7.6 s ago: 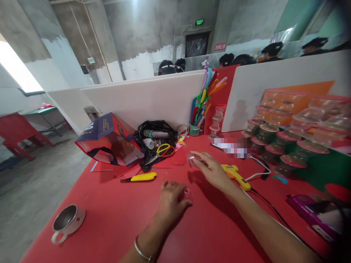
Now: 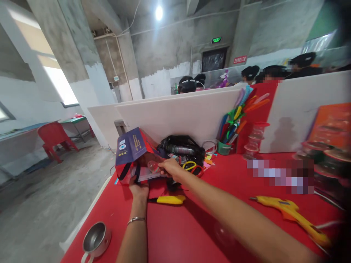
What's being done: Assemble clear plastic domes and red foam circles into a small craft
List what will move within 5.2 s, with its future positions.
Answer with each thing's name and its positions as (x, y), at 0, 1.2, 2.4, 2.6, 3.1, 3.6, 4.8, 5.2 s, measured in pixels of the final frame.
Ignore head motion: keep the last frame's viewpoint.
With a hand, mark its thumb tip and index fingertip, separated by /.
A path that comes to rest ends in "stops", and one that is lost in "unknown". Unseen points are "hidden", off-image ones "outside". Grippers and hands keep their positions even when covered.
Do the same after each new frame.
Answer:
clear plastic dome with red foam circle: (224, 234) (224, 234) (224, 234) (224, 234) (224, 234) (224, 234) (241, 227) (230, 232)
clear plastic dome with green rim: (155, 167) hidden outside outside outside outside (235, 235) (235, 235)
left hand: (138, 176)/(136, 170) outside outside outside outside outside (226, 228)/(218, 214) (241, 247)/(225, 221)

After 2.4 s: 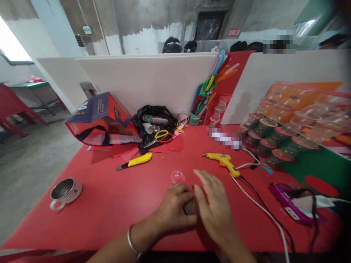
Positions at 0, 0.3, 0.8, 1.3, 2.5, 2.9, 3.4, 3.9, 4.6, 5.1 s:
clear plastic dome with red foam circle: (177, 178) (177, 178) (177, 178) (177, 178) (186, 171) (178, 175) (167, 168) (167, 169) stops
clear plastic dome with green rim: (190, 207) (190, 205) (188, 202) (187, 199) (181, 177) stops
yellow hot glue gun: (224, 161) (224, 161) (224, 161) (224, 161) (224, 161) (224, 161) (222, 158) (219, 157) (197, 155) (199, 155)
left hand: (201, 218)/(200, 202) (202, 220)/(208, 199) (204, 220)/(206, 201) (194, 210)/(196, 191) (174, 172)/(172, 164) (180, 180)/(176, 169) (170, 168)/(165, 161) (169, 167)/(165, 162) (164, 166)/(167, 167) (165, 166)/(169, 168)
right hand: (199, 187)/(195, 173) (180, 179)/(183, 162) (183, 179)/(182, 163) (188, 173)/(186, 166) (187, 177)/(188, 167) (180, 184)/(180, 171) (217, 159)/(228, 160) (220, 160)/(223, 161) (196, 160)/(203, 155) (203, 162)/(205, 159)

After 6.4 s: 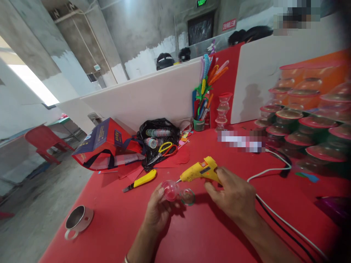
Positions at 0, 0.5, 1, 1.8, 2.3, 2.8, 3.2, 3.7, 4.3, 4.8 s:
clear plastic dome with red foam circle: (170, 191) (169, 190) (170, 190) (169, 190) (166, 188) (176, 187) (184, 187) (188, 186) stops
yellow hot glue gun: (203, 170) (203, 171) (202, 171) (202, 172) (206, 165) (219, 164) (224, 168) stops
left hand: (163, 187)/(172, 189) (162, 186)/(170, 187) (165, 188)/(171, 187) (165, 187)/(171, 186) (160, 186)/(167, 182) unknown
right hand: (211, 176)/(213, 177) (211, 176)/(212, 177) (211, 177)/(212, 179) (210, 178)/(212, 177) (214, 174)/(216, 168) (224, 166)/(230, 161) (202, 177)/(199, 179) (203, 177)/(200, 179) (201, 203)/(185, 182) (194, 198)/(182, 184)

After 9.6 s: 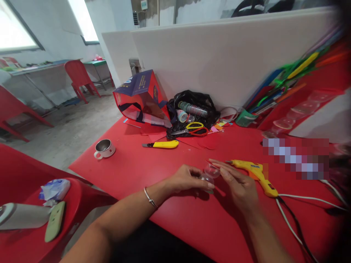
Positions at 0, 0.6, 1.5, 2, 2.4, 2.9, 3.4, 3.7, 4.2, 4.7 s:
clear plastic dome with green rim: (207, 180) (207, 180) (200, 176) stops
left hand: (217, 188)/(211, 186) (217, 189)/(211, 185) (210, 184)/(202, 180) (205, 181)/(201, 180) stops
right hand: (220, 171)/(212, 166) (220, 172)/(212, 166) (210, 176)/(209, 163) stops

